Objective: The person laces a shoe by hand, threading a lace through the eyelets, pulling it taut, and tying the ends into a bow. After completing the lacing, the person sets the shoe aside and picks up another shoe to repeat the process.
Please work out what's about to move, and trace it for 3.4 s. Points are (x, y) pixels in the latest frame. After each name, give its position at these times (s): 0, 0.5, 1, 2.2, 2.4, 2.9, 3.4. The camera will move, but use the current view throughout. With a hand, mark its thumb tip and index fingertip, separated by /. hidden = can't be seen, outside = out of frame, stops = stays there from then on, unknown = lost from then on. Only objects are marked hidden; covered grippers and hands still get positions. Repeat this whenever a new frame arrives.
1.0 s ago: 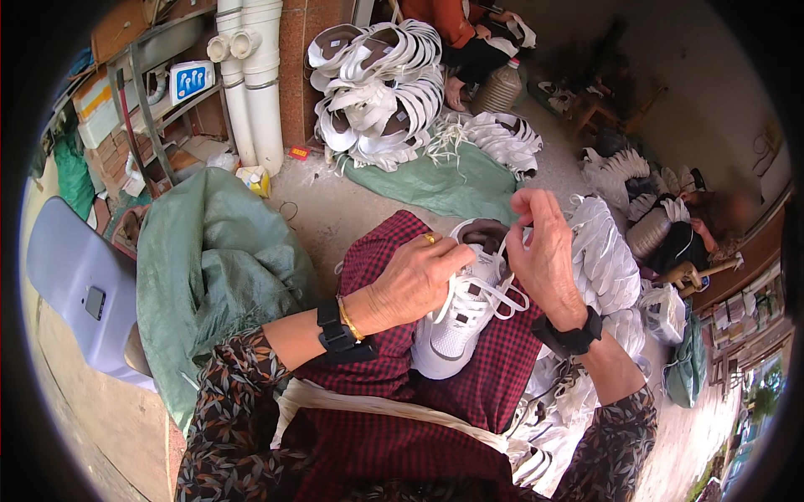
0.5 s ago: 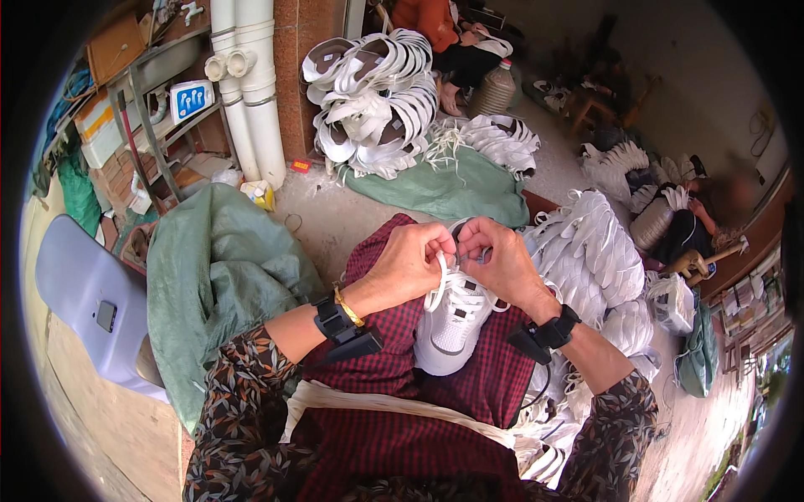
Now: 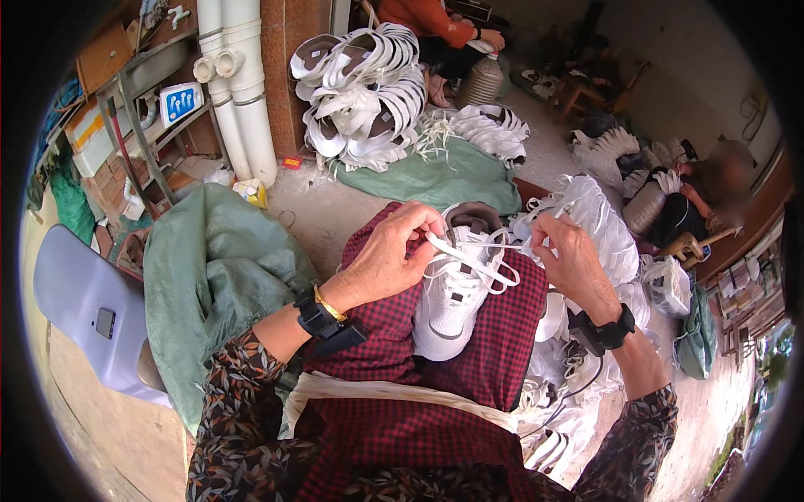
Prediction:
white sneaker upper: (456, 286) (475, 283) (475, 283) (454, 285) (455, 285) (526, 256) (454, 289)
white shoelace: (467, 261) (481, 262) (481, 262) (453, 264) (454, 262) (548, 237) (460, 270)
left hand: (428, 240)/(433, 228) (381, 263)/(372, 226) (380, 258)/(377, 223) unknown
right hand: (543, 244)/(542, 240) outside/(549, 434) (681, 448)/(644, 436) (469, 250)/(469, 221) (472, 247)/(474, 214) (562, 214)/(550, 197) (476, 254)/(475, 227)

